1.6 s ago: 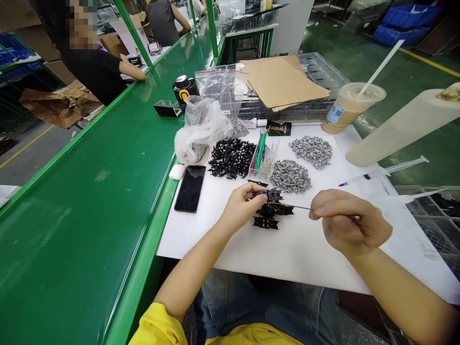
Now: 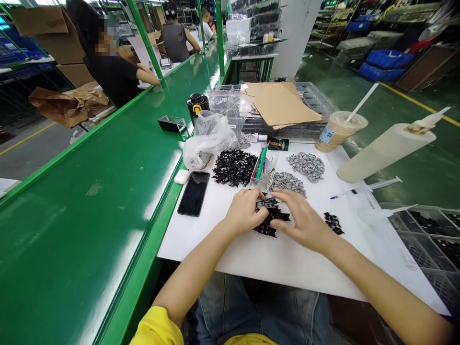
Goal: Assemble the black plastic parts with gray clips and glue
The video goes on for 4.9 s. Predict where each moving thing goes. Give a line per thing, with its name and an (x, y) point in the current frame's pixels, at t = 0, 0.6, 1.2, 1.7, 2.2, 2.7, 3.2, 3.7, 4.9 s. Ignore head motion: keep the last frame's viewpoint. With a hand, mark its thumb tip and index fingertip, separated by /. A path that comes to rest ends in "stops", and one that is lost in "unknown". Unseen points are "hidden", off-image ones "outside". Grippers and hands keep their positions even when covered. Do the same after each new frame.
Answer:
bunch of black plastic parts: (270, 216) (261, 216) (259, 221) (260, 222) (268, 221) (383, 218) outside outside hidden
small bunch of black plastic parts: hidden hidden hidden hidden hidden (282, 234) (277, 224) (280, 225) (286, 231)
left hand: (262, 206)/(265, 201) (250, 197)/(259, 192) (252, 197)/(261, 195) (251, 192)/(259, 194) (250, 190)/(258, 193) (283, 235)/(285, 217) (279, 227)/(281, 214) (286, 237)/(292, 210) (291, 235)/(294, 221)
right hand: (272, 219)/(271, 195) (255, 230)/(257, 196) (256, 233)/(257, 201) (257, 230)/(254, 211) (263, 228)/(261, 209) (366, 226)/(375, 205) outside outside outside

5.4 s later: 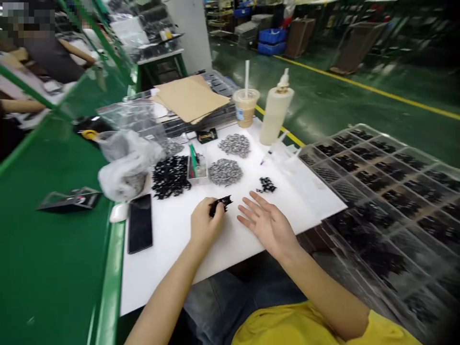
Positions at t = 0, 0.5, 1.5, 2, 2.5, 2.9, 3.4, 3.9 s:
small bunch of black plastic parts: (220, 205) (233, 219) hidden hidden hidden hidden hidden hidden
left hand: (222, 204)/(224, 208) (235, 222)/(236, 206) (225, 214)/(234, 215) (228, 215)/(235, 214) (229, 211)/(234, 212) (231, 212)/(236, 212) (229, 210)/(234, 211) (246, 231)/(236, 195)
right hand: (258, 199)/(248, 193) (237, 203)/(227, 200) (341, 180)/(345, 177) (383, 187)/(388, 185) (394, 192)/(399, 191) (397, 193)/(401, 194) unknown

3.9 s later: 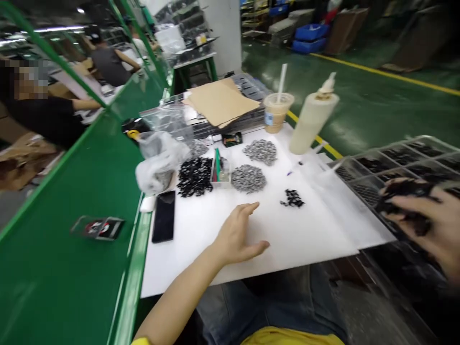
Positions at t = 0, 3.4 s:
handful of black plastic parts: (408, 203) (205, 227)
left hand: (268, 245)/(260, 205) (208, 233)/(204, 211)
right hand: (381, 193)/(371, 185) (314, 203)/(303, 200)

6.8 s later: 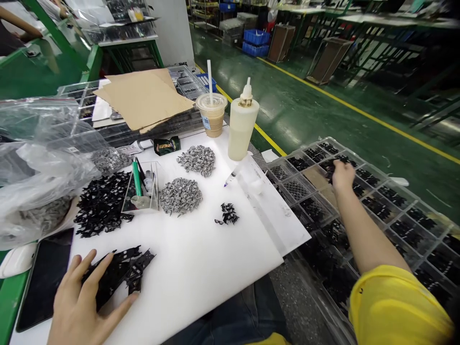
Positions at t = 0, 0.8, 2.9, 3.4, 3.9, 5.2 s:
handful of black plastic parts: (338, 167) (81, 293) hidden hidden hidden hidden
handful of black plastic parts: hidden hidden (295, 163) (302, 158) (251, 238) hidden
pile of flat black plastic parts: (122, 271) (103, 272) (102, 283) (102, 283) (140, 265) (123, 263)
left hand: (128, 286)/(109, 257) (68, 304)/(62, 271) unknown
right hand: (329, 154)/(328, 153) (70, 317)/(69, 295) (292, 168)/(291, 160) (298, 161)/(300, 155) (231, 257)/(217, 251) (385, 238)/(386, 233)

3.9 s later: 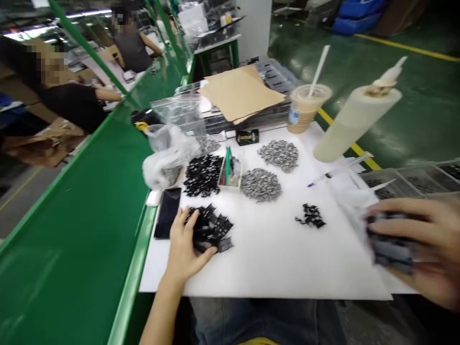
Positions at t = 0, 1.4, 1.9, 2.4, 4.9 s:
right hand: (343, 255)/(330, 242) outside outside outside outside

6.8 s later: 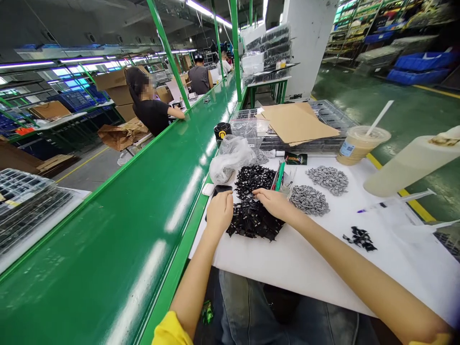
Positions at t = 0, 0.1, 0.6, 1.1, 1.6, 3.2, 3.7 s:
left hand: (228, 197)/(232, 194) (231, 193)/(235, 194) (237, 193)/(239, 199) (240, 191)/(243, 198) (234, 190)/(242, 192) unknown
right hand: (259, 194)/(251, 194) (256, 193)/(249, 192) (255, 194)/(248, 196) (255, 193)/(249, 190) (268, 184)/(258, 178) (280, 219)/(274, 206) (288, 215)/(279, 207)

